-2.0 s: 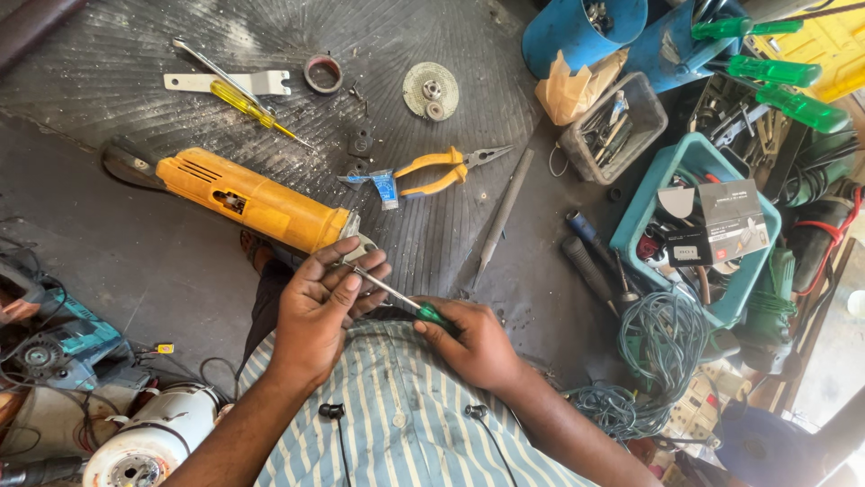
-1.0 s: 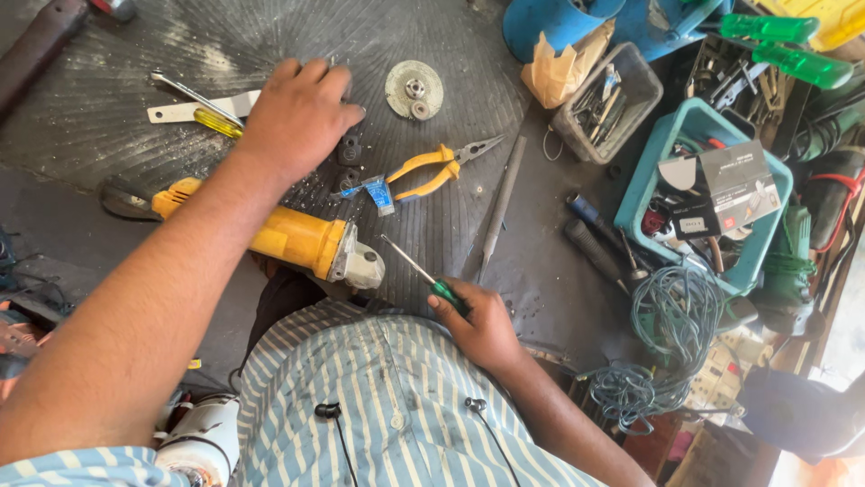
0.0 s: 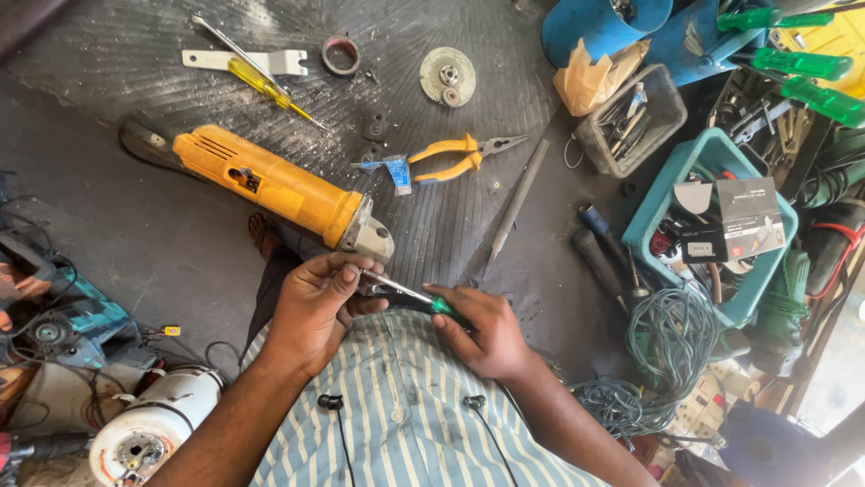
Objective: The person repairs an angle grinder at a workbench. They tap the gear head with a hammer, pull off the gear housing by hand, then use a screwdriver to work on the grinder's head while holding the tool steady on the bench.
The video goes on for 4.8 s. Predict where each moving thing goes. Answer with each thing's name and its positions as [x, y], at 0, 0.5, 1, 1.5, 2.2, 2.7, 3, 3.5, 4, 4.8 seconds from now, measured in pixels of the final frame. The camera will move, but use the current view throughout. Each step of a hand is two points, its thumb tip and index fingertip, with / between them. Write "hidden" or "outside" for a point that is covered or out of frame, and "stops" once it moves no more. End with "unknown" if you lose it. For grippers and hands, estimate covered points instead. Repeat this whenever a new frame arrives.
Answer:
green-handled screwdriver: [435, 303] [445, 311] [445, 313] [446, 312] [437, 282] [434, 273] [437, 270] [438, 265] stops
left hand: [351, 271]/[363, 267] [368, 277]/[378, 272] [370, 274]/[381, 272] [366, 271]/[378, 271] [377, 247]/[395, 238] [376, 247]/[396, 240] [379, 246]/[399, 239] [388, 255]/[406, 256] [374, 265]/[334, 171] [388, 255]/[341, 161]
right hand: [434, 320]/[427, 286] [445, 325]/[436, 297] [448, 323]/[449, 291] [447, 323]/[449, 293] [436, 296]/[441, 265] [435, 290]/[434, 257] [435, 286]/[451, 262] [442, 276]/[447, 263] [434, 279]/[450, 265] [440, 280]/[450, 276]

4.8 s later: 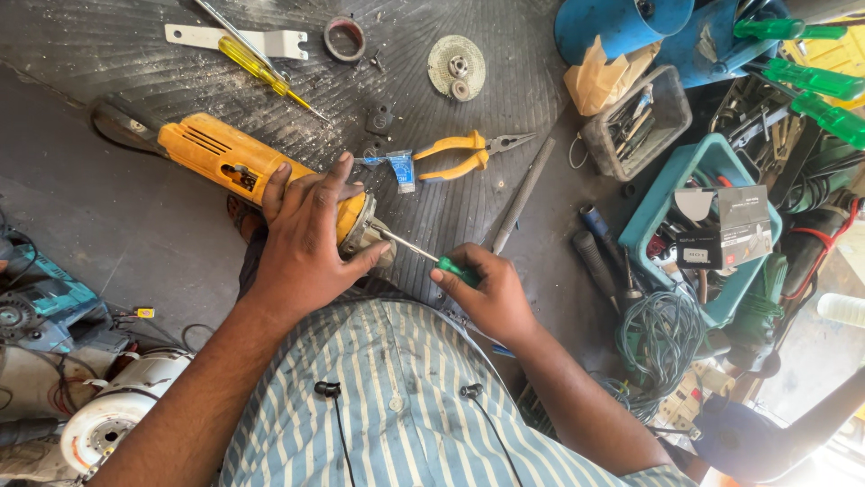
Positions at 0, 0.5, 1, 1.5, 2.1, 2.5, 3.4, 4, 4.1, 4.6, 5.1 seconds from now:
left hand: [385, 251]/[341, 155] [379, 245]/[344, 155] [373, 241]/[343, 160] [368, 236]/[346, 176] [368, 231]/[347, 174] [365, 228]/[341, 172] [367, 253]/[350, 183] stops
right hand: [437, 277]/[446, 272] [434, 275]/[450, 264] [431, 274]/[455, 261] [435, 279]/[458, 269] [437, 267]/[453, 254] [430, 272]/[451, 257] [429, 282]/[441, 274] [435, 275]/[442, 275] [437, 274]/[440, 270] [435, 275]/[427, 267] [428, 281]/[429, 272]

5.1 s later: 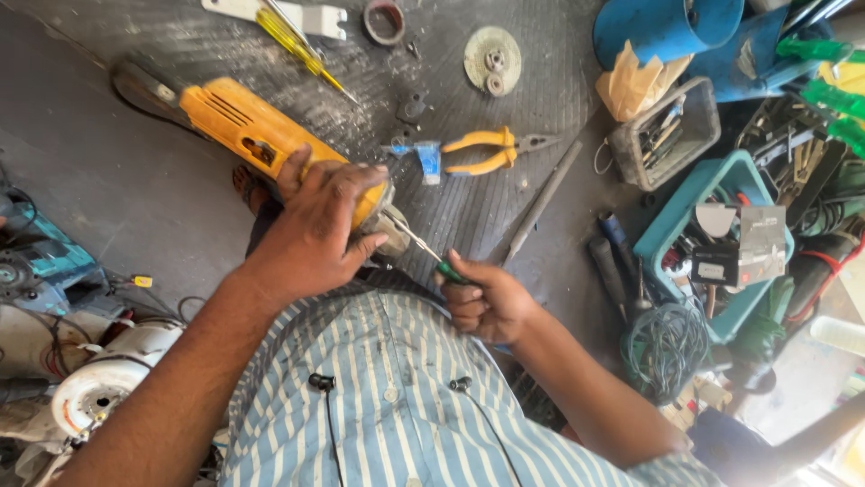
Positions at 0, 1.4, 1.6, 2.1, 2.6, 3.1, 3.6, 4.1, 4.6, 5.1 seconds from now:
yellow angle grinder: [286, 149] [294, 147] [289, 148] [327, 128] [339, 158] [362, 161] [382, 183] [383, 189] [362, 180] [362, 180]
green-handled screwdriver: [442, 266] [450, 252] [441, 255] [432, 275] [432, 269] [456, 262] [452, 266] [451, 283] [429, 315] [424, 321]
small blue squeezed tube: [426, 157] [426, 157] [426, 157] [426, 157] [426, 157] [426, 157] [426, 157] [426, 157] [412, 167] [408, 142]
left hand: [382, 241]/[376, 171] [380, 240]/[374, 174] [380, 236]/[377, 179] [354, 206]/[402, 154] [350, 247]/[416, 187] [343, 228]/[399, 175] [363, 226]/[393, 179] [438, 80]/[439, 71] [393, 151]/[393, 135] [347, 257]/[355, 253]
right hand: [440, 273]/[441, 265] [441, 264]/[451, 244] [435, 264]/[434, 252] [409, 291]/[426, 272] [403, 257]/[429, 256] [420, 243]/[448, 252] [396, 265]/[438, 260] [395, 274]/[438, 268] [424, 331]/[438, 307] [424, 337]/[432, 318]

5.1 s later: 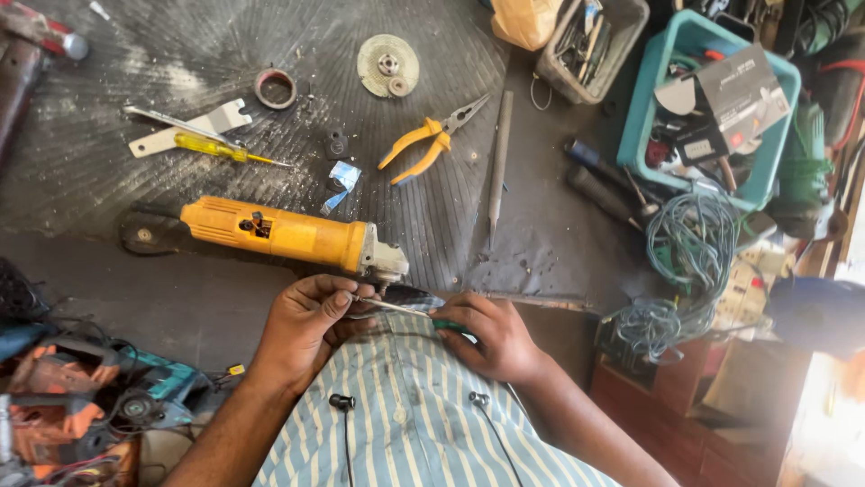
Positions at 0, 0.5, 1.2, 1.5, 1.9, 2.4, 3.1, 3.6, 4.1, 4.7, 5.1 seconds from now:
yellow angle grinder: [295, 237] [295, 237] [295, 237] [295, 237] [295, 237] [279, 237] stops
green-handled screwdriver: [434, 319] [445, 304] [437, 287] [438, 287] [438, 284] [439, 282] [438, 291] [441, 286] [439, 282] [439, 276] [434, 276]
left hand: [345, 293]/[352, 285] [358, 291]/[360, 280] [366, 271]/[374, 280] [365, 273]/[373, 282] [363, 278]/[369, 287] [370, 283]/[354, 215] [366, 276]/[351, 220] [368, 274]/[352, 213] [411, 285]/[410, 277] [417, 282]/[408, 278] [408, 281]/[403, 278]
right hand: [442, 332]/[439, 314] [455, 314]/[448, 299] [451, 304]/[444, 288] [450, 303]/[443, 287] [439, 296]/[440, 272] [442, 295]/[453, 277] [442, 299]/[442, 285] [440, 275]/[439, 297] [432, 273]/[435, 295] [444, 274]/[447, 278] [446, 276]/[443, 282]

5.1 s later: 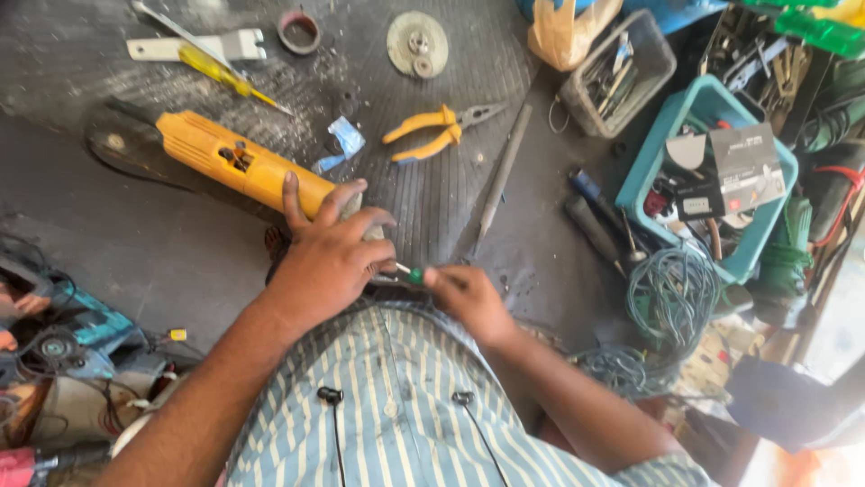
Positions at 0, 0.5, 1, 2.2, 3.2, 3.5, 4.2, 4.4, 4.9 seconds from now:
yellow angle grinder: [270, 179] [271, 174] [268, 172] [259, 172] [259, 168] [259, 166] [295, 182] [292, 170] [308, 159]
green-handled screwdriver: [415, 275] [409, 271] [406, 271] [403, 267] [402, 276] [406, 280] [432, 275] [440, 246] [460, 245]
left hand: [389, 271]/[384, 267] [382, 264]/[379, 260] [387, 274]/[380, 263] [384, 262]/[377, 257] [325, 253]/[349, 166] [328, 251]/[352, 173] [336, 244]/[380, 193] [359, 107]/[357, 112] [365, 68]/[373, 68]
right hand: [428, 276]/[423, 284] [408, 291]/[424, 270] [405, 284]/[418, 276] [407, 279]/[416, 264] [402, 288]/[411, 266] [408, 275]/[407, 295] [381, 293]/[434, 254] [395, 249]/[432, 219] [413, 240]/[449, 245]

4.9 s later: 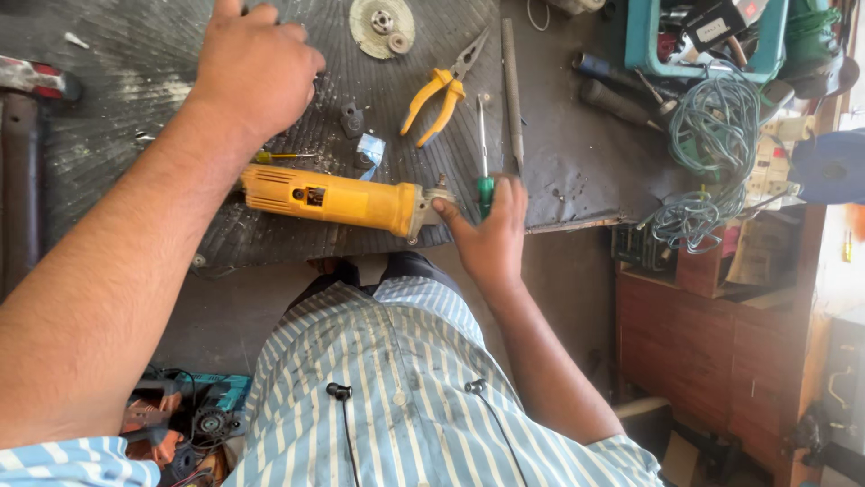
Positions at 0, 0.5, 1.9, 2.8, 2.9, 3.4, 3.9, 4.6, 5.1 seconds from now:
yellow angle grinder: [345, 202] [357, 211] [357, 211] [357, 211] [357, 211] [357, 211] [357, 211] [332, 219] [322, 219]
green-handled screwdriver: [485, 184] [492, 233] [481, 251] [466, 250] [464, 249] [453, 255] [455, 247] [458, 238] [460, 238]
left hand: [318, 71]/[324, 65] [313, 55]/[307, 45] [398, 256]/[391, 241] [379, 242]/[387, 240] [378, 242]/[386, 239] [423, 246]/[427, 227] [420, 241]/[427, 225] [383, 245]/[366, 183] [377, 236]/[379, 176]
right hand: [442, 202]/[475, 189] [477, 245]/[483, 248] [486, 262]/[482, 238] [466, 262]/[463, 238] [466, 261]/[462, 237] [461, 244]/[462, 266] [464, 249]/[474, 253] [466, 263]/[473, 234] [458, 251]/[467, 231]

